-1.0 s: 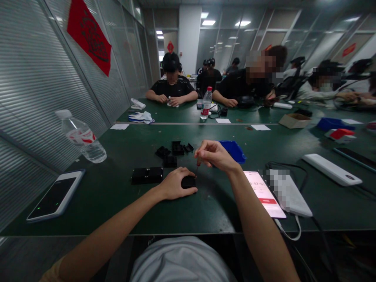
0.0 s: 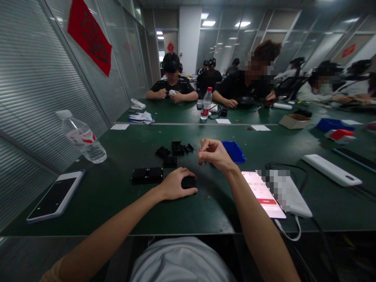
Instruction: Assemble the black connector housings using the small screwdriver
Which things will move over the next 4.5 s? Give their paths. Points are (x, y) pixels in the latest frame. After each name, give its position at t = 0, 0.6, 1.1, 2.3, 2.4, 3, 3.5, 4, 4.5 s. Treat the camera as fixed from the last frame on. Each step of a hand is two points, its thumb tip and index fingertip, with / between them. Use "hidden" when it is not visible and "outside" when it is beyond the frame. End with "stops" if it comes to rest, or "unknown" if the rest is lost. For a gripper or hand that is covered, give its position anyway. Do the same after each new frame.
right hand: (197, 157)/(204, 154) (201, 155)/(195, 154) (198, 160)/(199, 152) (195, 161)/(207, 153) (195, 161)/(207, 153) (198, 159)/(207, 153) (199, 158)/(197, 156) (200, 157)/(195, 154) (205, 155)/(202, 156)

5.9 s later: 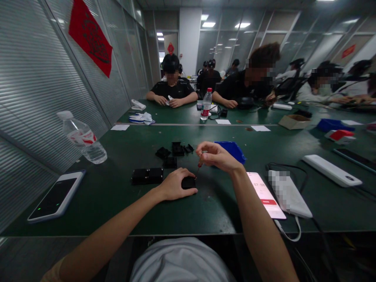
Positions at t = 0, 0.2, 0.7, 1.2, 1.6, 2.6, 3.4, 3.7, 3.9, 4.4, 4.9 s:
right hand: (202, 157)/(199, 153) (203, 157)/(202, 153) (201, 150)/(197, 156) (203, 155)/(203, 157) (205, 156)/(198, 155) (203, 153)/(196, 159) (202, 143)/(200, 155) (201, 151)/(202, 158) (202, 154)/(199, 156) (202, 154)/(200, 158) (201, 149)/(198, 159)

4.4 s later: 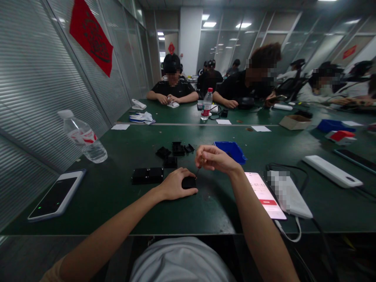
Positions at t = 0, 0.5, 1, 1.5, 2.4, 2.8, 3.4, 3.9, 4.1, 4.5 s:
right hand: (202, 154)/(200, 158) (202, 149)/(198, 159) (202, 155)/(200, 162) (200, 152)/(196, 156) (200, 149)/(193, 148) (201, 150)/(200, 156) (201, 152)/(196, 153) (201, 146)/(201, 154) (202, 152)/(202, 156) (202, 155)/(199, 155)

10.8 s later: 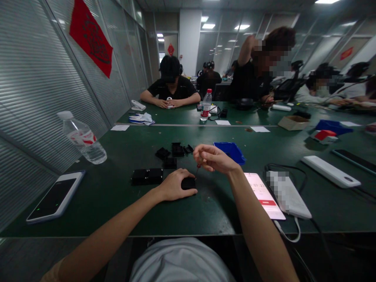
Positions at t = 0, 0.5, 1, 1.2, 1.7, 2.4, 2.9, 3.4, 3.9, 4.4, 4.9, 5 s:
small screwdriver with amber handle: (199, 164) (199, 163) (199, 163) (199, 165) (198, 164) (199, 165) (199, 164) (200, 165) (205, 153) (203, 158) stops
right hand: (202, 155)/(197, 155) (203, 150)/(200, 156) (202, 146)/(198, 153) (202, 153)/(200, 157) (201, 152)/(195, 149) (202, 155)/(198, 155) (202, 154)/(199, 156) (202, 155)/(199, 158) (211, 139)/(209, 142) (195, 155)/(196, 152) (199, 169)/(194, 167) (200, 169)/(194, 167)

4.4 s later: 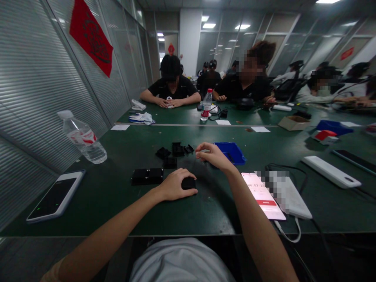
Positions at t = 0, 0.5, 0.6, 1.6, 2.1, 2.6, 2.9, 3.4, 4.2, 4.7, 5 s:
left hand: (197, 191)/(196, 181) (196, 191)/(196, 181) (196, 191)/(196, 181) (196, 191)/(196, 181) (196, 192)/(196, 181) (197, 192)/(195, 181) (197, 191)/(196, 181) (196, 191)/(196, 181) (197, 192)/(197, 178) (197, 187)/(197, 167) (195, 182)/(194, 170)
right hand: (195, 155)/(197, 152) (200, 168)/(194, 167) (200, 168)/(195, 167) (204, 171)/(192, 165) (224, 148)/(219, 143) (227, 154)/(224, 151) (223, 157)/(223, 153) (222, 156)/(223, 154) (225, 150)/(221, 146) (202, 158)/(200, 157) (201, 175)/(196, 168)

